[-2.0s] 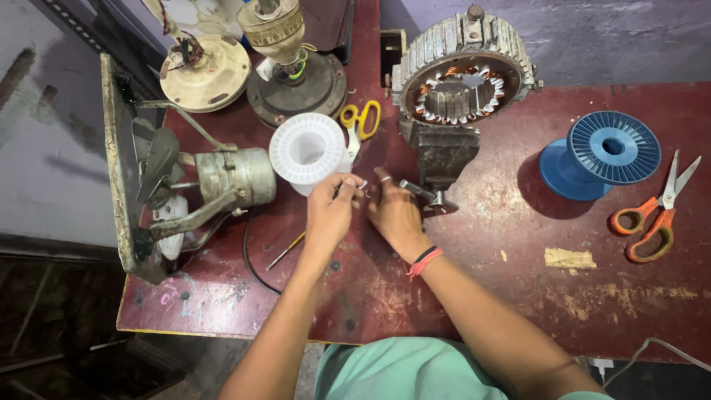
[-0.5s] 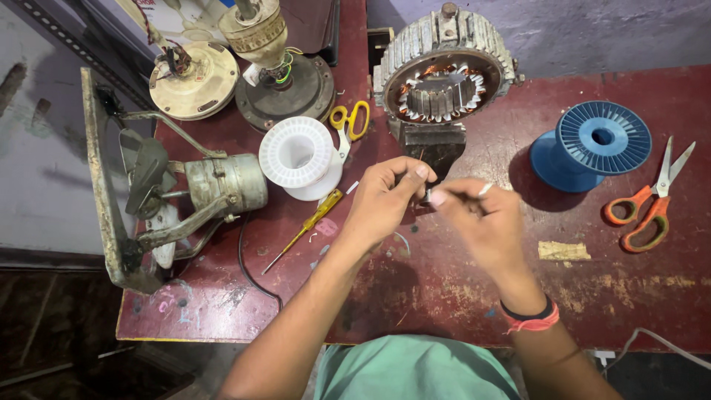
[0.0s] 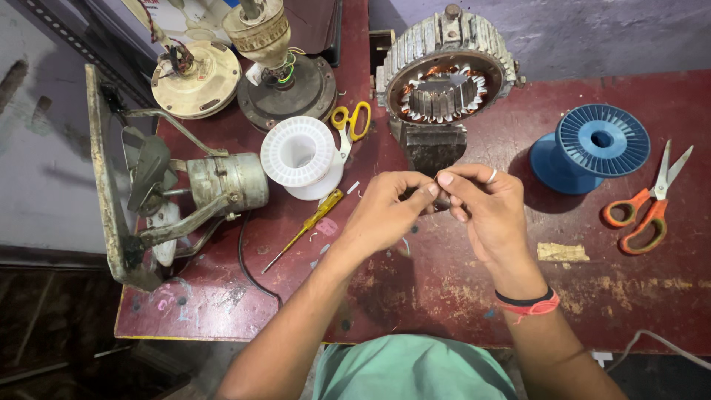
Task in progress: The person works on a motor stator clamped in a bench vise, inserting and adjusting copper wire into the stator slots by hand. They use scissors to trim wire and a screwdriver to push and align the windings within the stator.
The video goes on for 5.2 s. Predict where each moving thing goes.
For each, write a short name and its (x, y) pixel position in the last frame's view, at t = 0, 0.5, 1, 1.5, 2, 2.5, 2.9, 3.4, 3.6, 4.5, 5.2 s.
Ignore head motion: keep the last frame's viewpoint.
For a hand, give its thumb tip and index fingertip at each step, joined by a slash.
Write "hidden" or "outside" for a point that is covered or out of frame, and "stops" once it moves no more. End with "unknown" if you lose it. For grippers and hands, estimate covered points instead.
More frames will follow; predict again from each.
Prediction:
thin copper wire: hidden hidden hidden hidden hidden hidden (430, 107) (419, 140) (411, 164) (389, 235) (386, 218)
left hand: (436, 187)/(441, 198) (433, 187)/(435, 204) (434, 183)/(439, 200) (429, 181)/(436, 202) (419, 162)/(426, 182) (425, 107)/(427, 117) (429, 109)/(434, 115) (412, 135)/(419, 137) (410, 142)/(416, 143) (423, 151)/(426, 152) (418, 142)/(420, 146)
right hand: (448, 178)/(444, 174) (445, 184)/(437, 178) (448, 180)/(443, 175) (446, 178)/(442, 173) (436, 158)/(431, 154) (437, 111)/(437, 101) (442, 108)/(445, 90) (433, 148)/(432, 130) (437, 145)/(441, 126) (439, 163)/(441, 147) (439, 171)/(444, 163)

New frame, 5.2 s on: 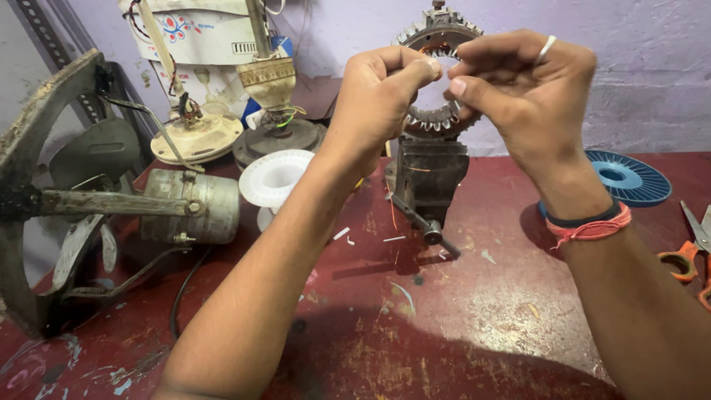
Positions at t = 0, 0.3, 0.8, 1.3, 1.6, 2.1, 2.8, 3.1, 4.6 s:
thin copper wire: (391, 200) (389, 203) (378, 202) (384, 197) (382, 199) (367, 206) (367, 212) (367, 213) (363, 225)
left hand: (432, 60)/(432, 77) (432, 62)/(439, 78) (445, 85)/(444, 99) (437, 59)/(434, 75) (441, 63)/(438, 74) (435, 79)/(424, 88) (437, 81)/(432, 84) (432, 70)/(425, 81) (436, 92)/(429, 87)
right hand: (463, 78)/(468, 57) (450, 82)/(450, 64) (464, 71)/(456, 79) (461, 81)/(456, 75) (464, 78)/(462, 69) (458, 91)/(452, 81) (465, 78)/(457, 74) (451, 87)/(454, 84) (449, 78)/(454, 108)

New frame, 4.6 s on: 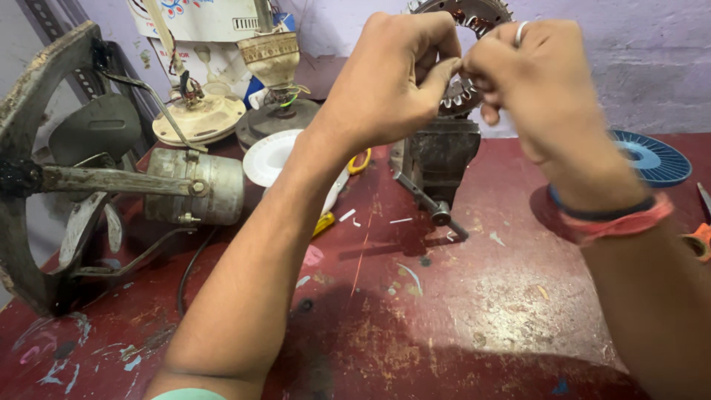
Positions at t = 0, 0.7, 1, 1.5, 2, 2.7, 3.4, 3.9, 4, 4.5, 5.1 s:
thin copper wire: (372, 206) (367, 196) (368, 200) (363, 202) (360, 197) (358, 202) (355, 203) stops
left hand: (454, 63)/(446, 57) (450, 48)/(439, 57) (448, 63)/(439, 61) (446, 58)/(438, 59) (444, 57)/(433, 58) (444, 63)/(433, 58) (444, 65)/(435, 61) (434, 70)/(438, 58) (435, 66)/(435, 58) stops
right hand: (468, 48)/(471, 81) (471, 60)/(474, 55) (469, 62)/(477, 65) (481, 55)/(483, 40) (476, 62)/(475, 63) (479, 58)/(481, 50) (476, 70)/(478, 66) (479, 52)/(471, 59) (491, 57)/(484, 49) (476, 65)/(477, 61) (470, 66)/(465, 61)

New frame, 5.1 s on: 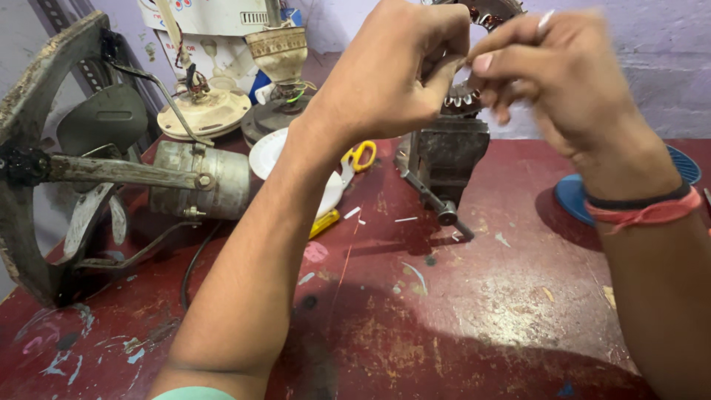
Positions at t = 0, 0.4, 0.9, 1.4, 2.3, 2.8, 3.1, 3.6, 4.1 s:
left hand: (447, 67)/(447, 52) (447, 66)/(446, 53) (459, 78)/(454, 66) (443, 69)/(447, 57) (459, 72)/(453, 62) (456, 65)/(459, 52) (467, 71)/(463, 58) (464, 45)/(453, 47) (456, 57)/(453, 60)
right hand: (483, 65)/(478, 60) (491, 65)/(487, 58) (494, 69)/(493, 74) (498, 62)/(496, 47) (490, 62)/(483, 69) (499, 58)/(493, 52) (494, 64)/(507, 61) (509, 50)/(506, 38) (494, 59)/(495, 55)

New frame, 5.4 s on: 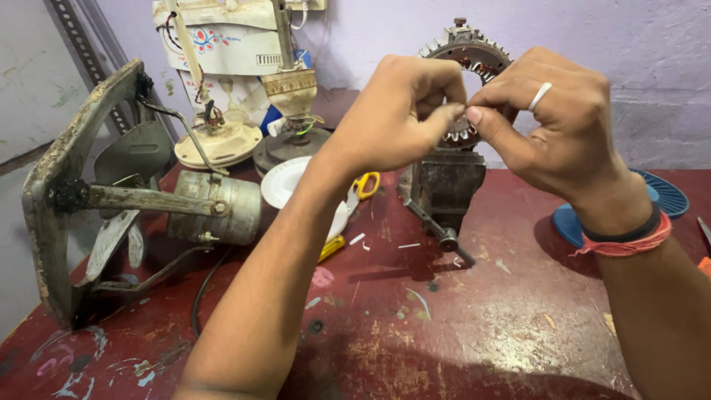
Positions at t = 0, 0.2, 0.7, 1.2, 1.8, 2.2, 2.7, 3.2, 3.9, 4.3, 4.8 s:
orange-handled scissors: (705, 256) (705, 256) (705, 256) (705, 256) (705, 256) (705, 256) (705, 256) (705, 256) (699, 268) (598, 224) (513, 187)
thin copper wire: (372, 217) (372, 221) (375, 217) (392, 142) (434, 119) (469, 157) (440, 150) (422, 156) (414, 182) (414, 195) (404, 229)
left hand: (452, 110)/(447, 111) (455, 120)/(457, 115) (465, 101)/(456, 102) (409, 68)/(462, 95) (455, 75)/(470, 101) (456, 95)/(457, 100) (437, 74)/(438, 83) (423, 75)/(424, 81) (415, 67)/(427, 65) (424, 76)/(436, 74) (448, 101)/(453, 109)
right hand: (483, 108)/(486, 108) (483, 97)/(482, 114) (479, 100)/(483, 94) (492, 79)/(493, 82) (488, 73)/(490, 73) (529, 63)/(522, 48) (615, 178)/(635, 177) (660, 239)/(675, 244) (668, 273)/(686, 271) (674, 157)/outside (495, 186)/(543, 140)

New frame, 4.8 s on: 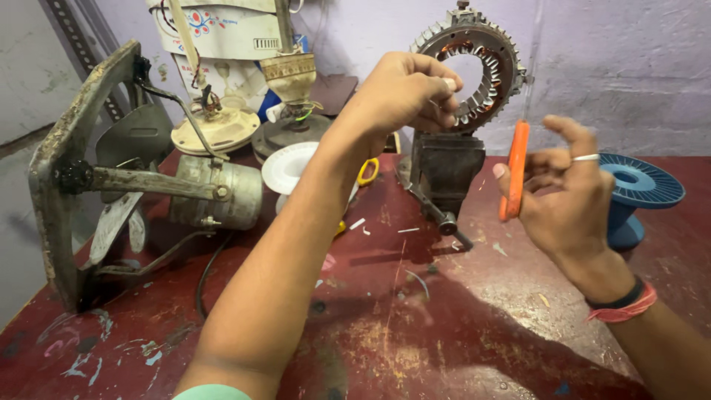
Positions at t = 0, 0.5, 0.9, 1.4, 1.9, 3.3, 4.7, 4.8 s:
orange-handled scissors: (517, 167) (507, 142) (546, 126) (539, 135) (526, 143) (514, 224) (531, 216) (531, 216)
thin copper wire: (407, 211) (406, 220) (396, 209) (390, 215) (388, 223) (414, 129) hidden hidden
left hand: (452, 82)/(458, 90) (463, 79)/(464, 89) (465, 84)/(469, 84) (475, 98)/(491, 89) (473, 104)/(478, 101) (427, 56)/(431, 54) (425, 54)/(439, 43) (407, 65)/(417, 33)
right hand: (498, 167)/(547, 121) (474, 198)/(514, 135) (485, 185)/(535, 122) (480, 185)/(508, 142) (485, 184)/(505, 150) (527, 224)/(534, 209) outside/(574, 1) outside

